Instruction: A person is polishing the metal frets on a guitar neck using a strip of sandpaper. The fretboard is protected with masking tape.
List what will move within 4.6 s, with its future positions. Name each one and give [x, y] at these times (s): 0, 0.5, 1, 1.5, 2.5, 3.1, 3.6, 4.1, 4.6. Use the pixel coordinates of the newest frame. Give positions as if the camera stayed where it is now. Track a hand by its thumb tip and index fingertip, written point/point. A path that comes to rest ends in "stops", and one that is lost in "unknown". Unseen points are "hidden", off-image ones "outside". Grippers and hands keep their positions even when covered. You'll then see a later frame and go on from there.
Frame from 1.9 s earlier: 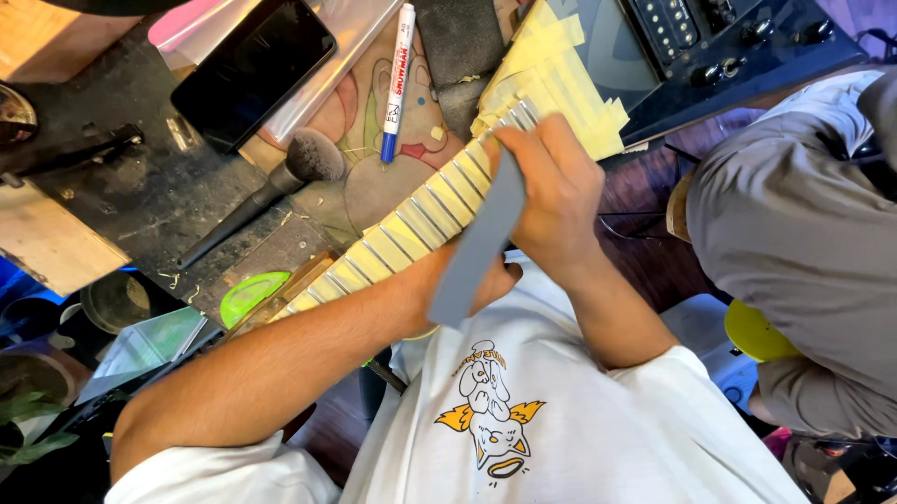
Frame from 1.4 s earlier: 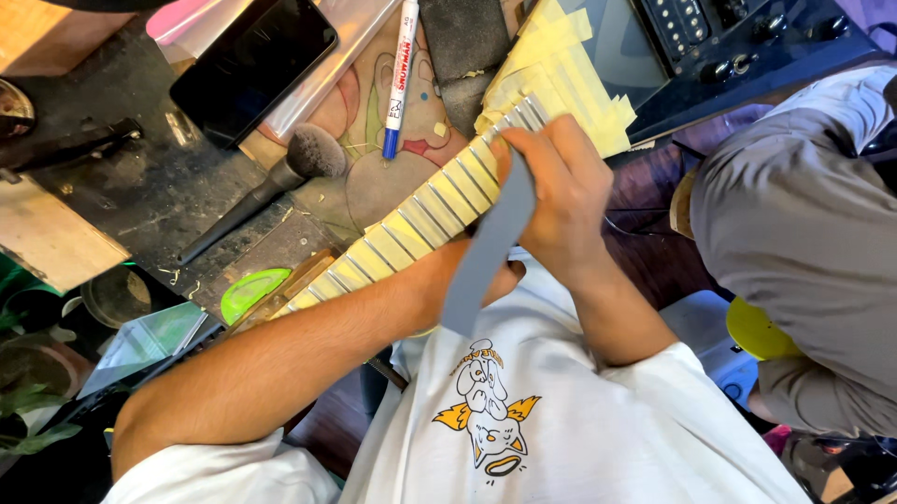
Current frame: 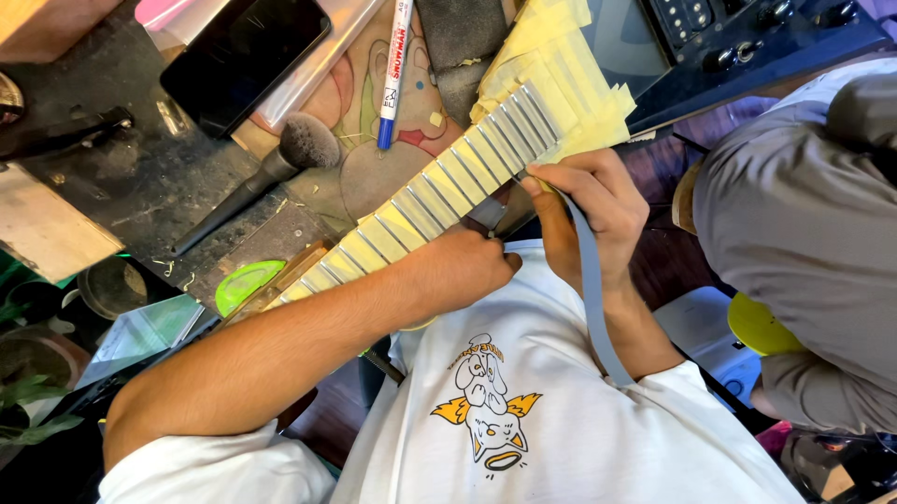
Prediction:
gray sandpaper strip: [591, 280] [542, 208] [527, 213] [466, 200] [469, 228] [479, 245] [482, 254] [543, 273] [452, 217]
left hand: [477, 268]/[492, 268] [496, 270]/[501, 264] [498, 261]/[496, 261] [483, 267]/[486, 274] [480, 268]/[478, 275] [486, 267]/[485, 271] [484, 267]/[487, 269] [477, 276]/[496, 268] [510, 263]/[497, 263]
right hand: [528, 173]/[534, 171] [497, 123]/[502, 126] [494, 116]/[500, 123] [480, 92]/[488, 105] [490, 126]/[497, 128] [495, 130]/[500, 138] [499, 146]/[504, 149] [534, 160]/[533, 162] [495, 106]/[490, 114]

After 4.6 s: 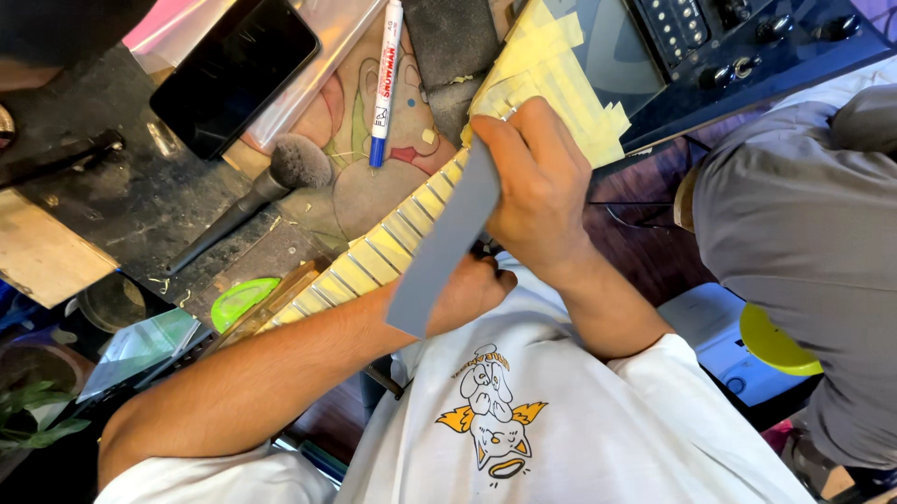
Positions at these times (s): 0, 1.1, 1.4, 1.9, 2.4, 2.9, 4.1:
gray sandpaper strip: [447, 238] [529, 294] [462, 250] [477, 273] [511, 293] [534, 296] [432, 231]
left hand: [508, 272]/[495, 271] [475, 277]/[483, 282] [497, 270]/[494, 255] [485, 276]/[478, 286] [492, 266]/[491, 264] [481, 279]/[486, 279] [481, 280]/[485, 279]
right hand: [490, 127]/[485, 134] [516, 182]/[521, 179] [490, 141]/[492, 145] [504, 165]/[505, 162] [517, 184]/[515, 183] [517, 182]/[519, 183] [474, 133]/[482, 132]

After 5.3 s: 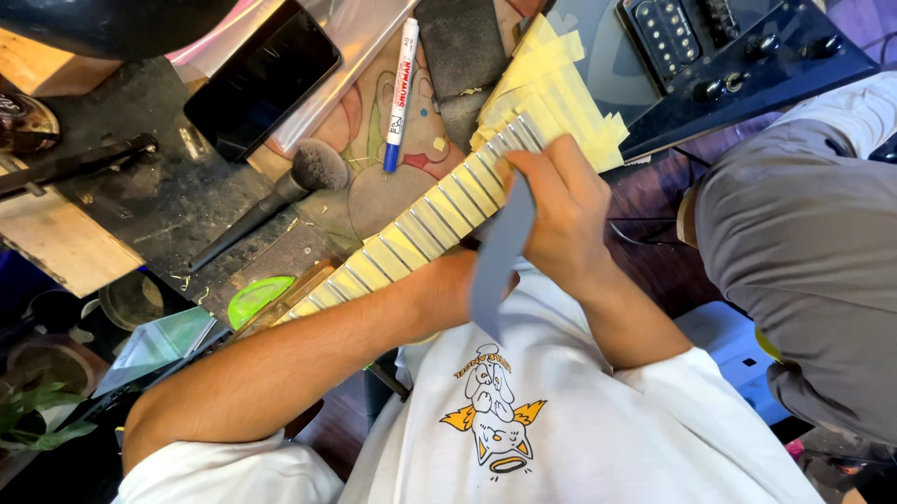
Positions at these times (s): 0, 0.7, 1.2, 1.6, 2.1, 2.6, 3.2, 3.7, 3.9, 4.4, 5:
gray sandpaper strip: [500, 255] [496, 270] [531, 291] [505, 277] [533, 291] [544, 292] [470, 238] [436, 205] [540, 299] [582, 293] [530, 293]
left hand: [482, 283]/[498, 280] [478, 285]/[485, 280] [498, 293]/[503, 286] [484, 280]/[488, 283] [499, 287]/[493, 281] [486, 280]/[494, 282] [498, 289]/[505, 284] [480, 280]/[484, 277] stops
right hand: [500, 157]/[508, 155] [511, 172]/[520, 171] [524, 184]/[526, 182] [518, 173]/[519, 173] [525, 188]/[526, 184] [526, 188]/[532, 186] [493, 143]/[499, 147] [487, 128]/[491, 135] [537, 194]/[536, 197] [523, 192]/[527, 189] [514, 185]/[519, 187]

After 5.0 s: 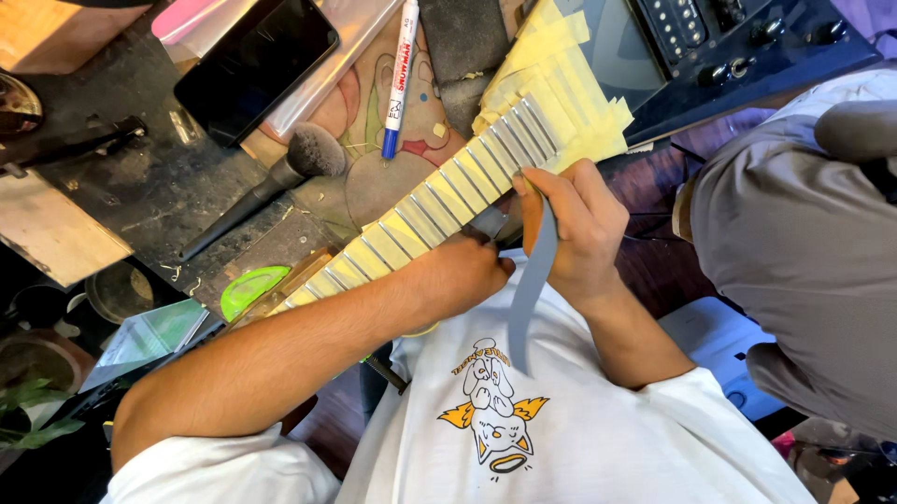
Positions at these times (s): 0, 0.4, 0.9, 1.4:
gray sandpaper strip: [530, 280] [529, 279] [531, 249] [587, 288]
right hand: [513, 170]/[518, 173] [513, 174]/[518, 173] [504, 153]/[510, 156] [534, 182]/[539, 179]

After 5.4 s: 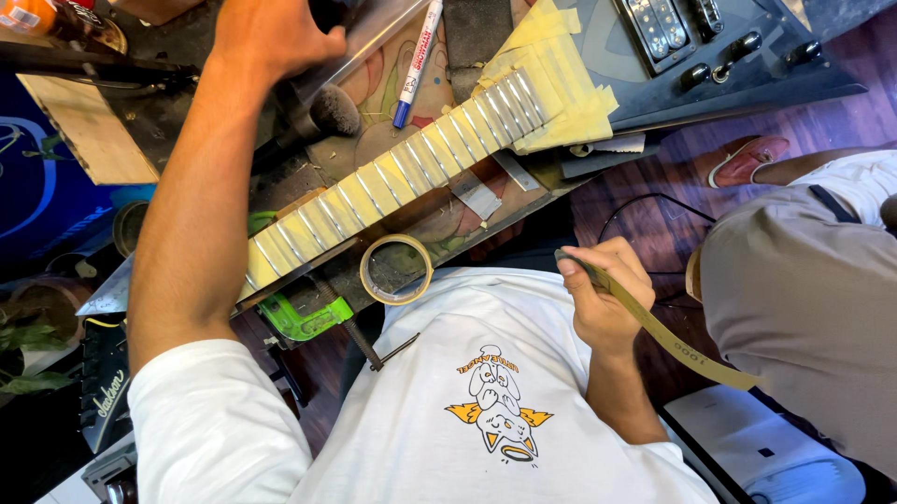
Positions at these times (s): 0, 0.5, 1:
gray sandpaper strip: [656, 328] [666, 329] [666, 288]
left hand: [339, 30]/[304, 15] [482, 107]/[464, 59] [546, 246]/[564, 225]
right hand: [563, 260]/[568, 250] [570, 259]/[573, 249] [562, 247]/[574, 231]

